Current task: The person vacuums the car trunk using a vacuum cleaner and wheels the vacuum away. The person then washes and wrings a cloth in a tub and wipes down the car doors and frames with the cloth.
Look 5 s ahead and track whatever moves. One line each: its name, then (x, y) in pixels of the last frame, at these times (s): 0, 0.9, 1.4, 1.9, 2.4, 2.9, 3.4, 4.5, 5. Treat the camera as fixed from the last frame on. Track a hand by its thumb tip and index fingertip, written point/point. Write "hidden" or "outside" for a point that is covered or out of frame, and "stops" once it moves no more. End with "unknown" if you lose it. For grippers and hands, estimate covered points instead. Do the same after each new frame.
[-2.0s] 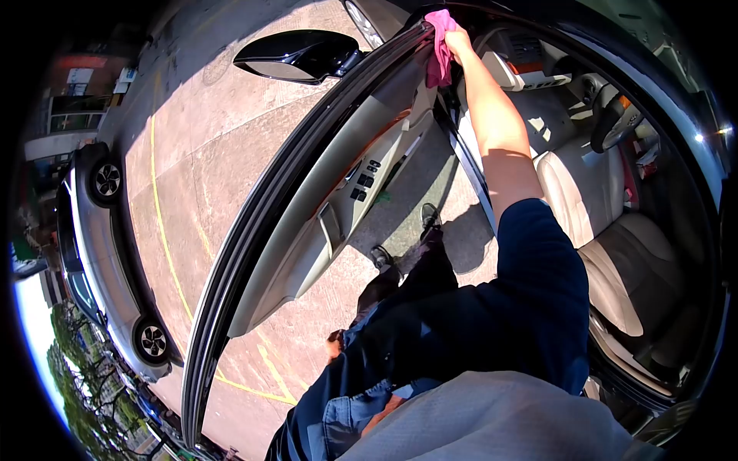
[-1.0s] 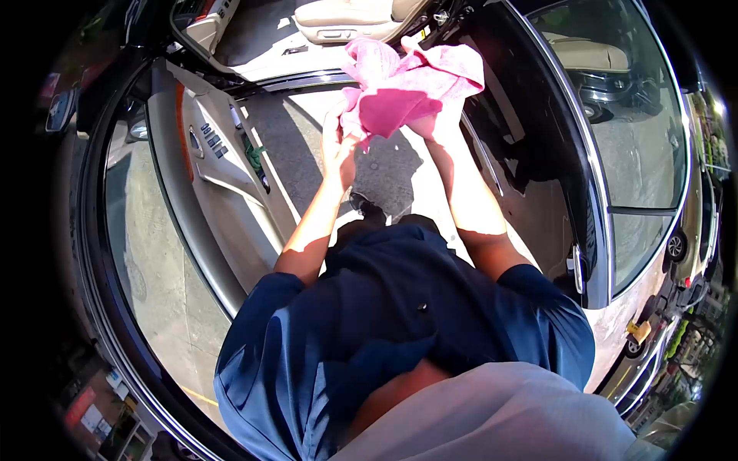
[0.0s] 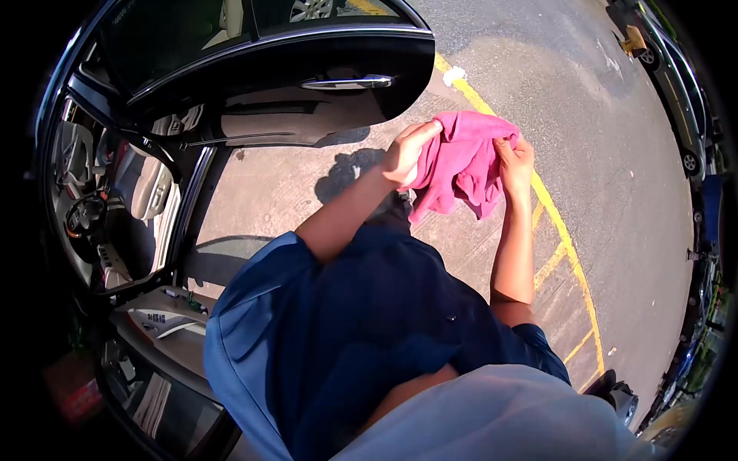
pink cloth: (464, 159) outside outside outside outside outside outside outside (83, 55)
left hand: (434, 122)/(457, 122) outside outside outside outside outside outside outside (183, 5)/(178, 10)
right hand: (492, 130)/(488, 130) outside outside outside outside outside outside outside/(200, 0) (94, 41)/(88, 45)

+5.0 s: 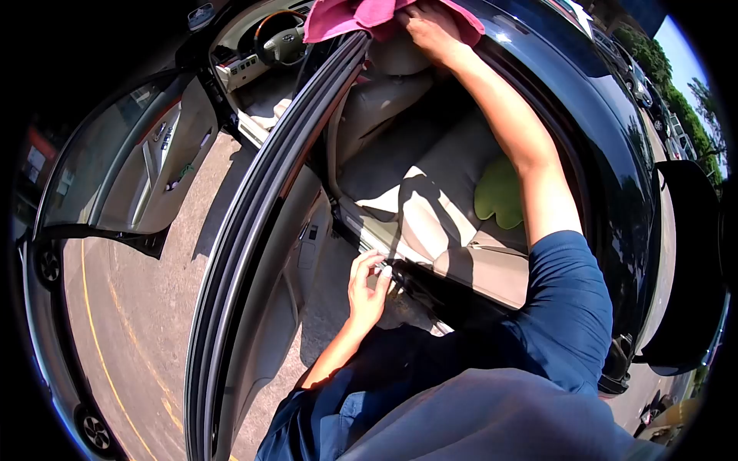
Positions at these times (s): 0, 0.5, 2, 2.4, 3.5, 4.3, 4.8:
pink cloth: (375, 16) (562, 167) (549, 345) (529, 348) (487, 326) (444, 297) (451, 308)
left hand: (390, 272)/(383, 259) (410, 278)/(409, 272) (398, 366)/(395, 363) (383, 371)/(381, 368) (383, 377)/(380, 377) (362, 377)/(361, 378) (381, 364)/(378, 363)
right hand: (412, 33)/(404, 20) (555, 147)/(558, 134) (546, 348)/(552, 345) (539, 356)/(545, 348) (483, 336)/(491, 320) (447, 303)/(449, 295) (444, 318)/(445, 307)

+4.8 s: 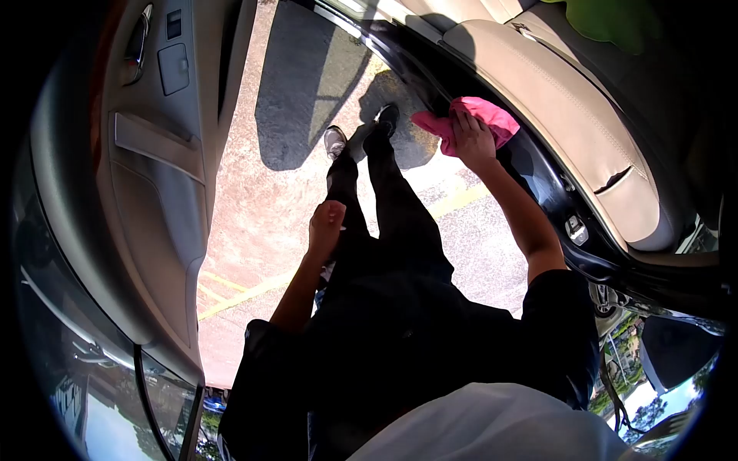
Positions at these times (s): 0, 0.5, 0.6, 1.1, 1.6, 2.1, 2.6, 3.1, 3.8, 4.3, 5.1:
pink cloth: (467, 122) (391, 48) (376, 35) outside outside outside (414, 75) outside (242, 71) (226, 107) (212, 152)
left hand: (344, 208)/(339, 205) (353, 157)/(334, 135) (349, 148)/(331, 125) (335, 117)/(322, 105) (329, 103)/(317, 94) (333, 117)/(323, 109) (341, 130)/(332, 124) (332, 129)/(324, 120) (318, 173)/(307, 168) (297, 201)/(291, 204) (282, 180)/(275, 177)
right hand: (453, 137)/(457, 118) (381, 60)/(381, 57) (372, 46)/(366, 39) outside outside outside (411, 87)/(406, 77) outside (229, 87)/(228, 75) (231, 38)/(221, 42) (209, 163)/(205, 161)

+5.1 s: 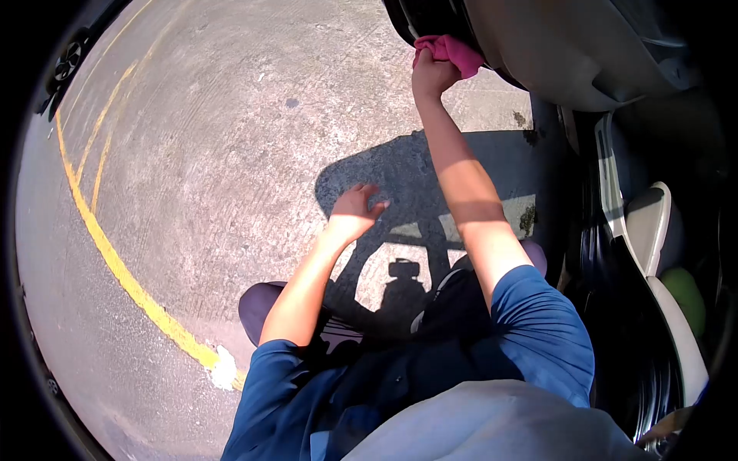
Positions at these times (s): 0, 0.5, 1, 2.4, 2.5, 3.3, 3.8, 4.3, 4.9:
pink cloth: (450, 54) (387, 27) hidden hidden hidden hidden hidden hidden hidden
left hand: (386, 204)/(375, 189) (362, 194)/(352, 179) unknown
right hand: (418, 48)/(423, 41) (388, 34)/(387, 26) unknown

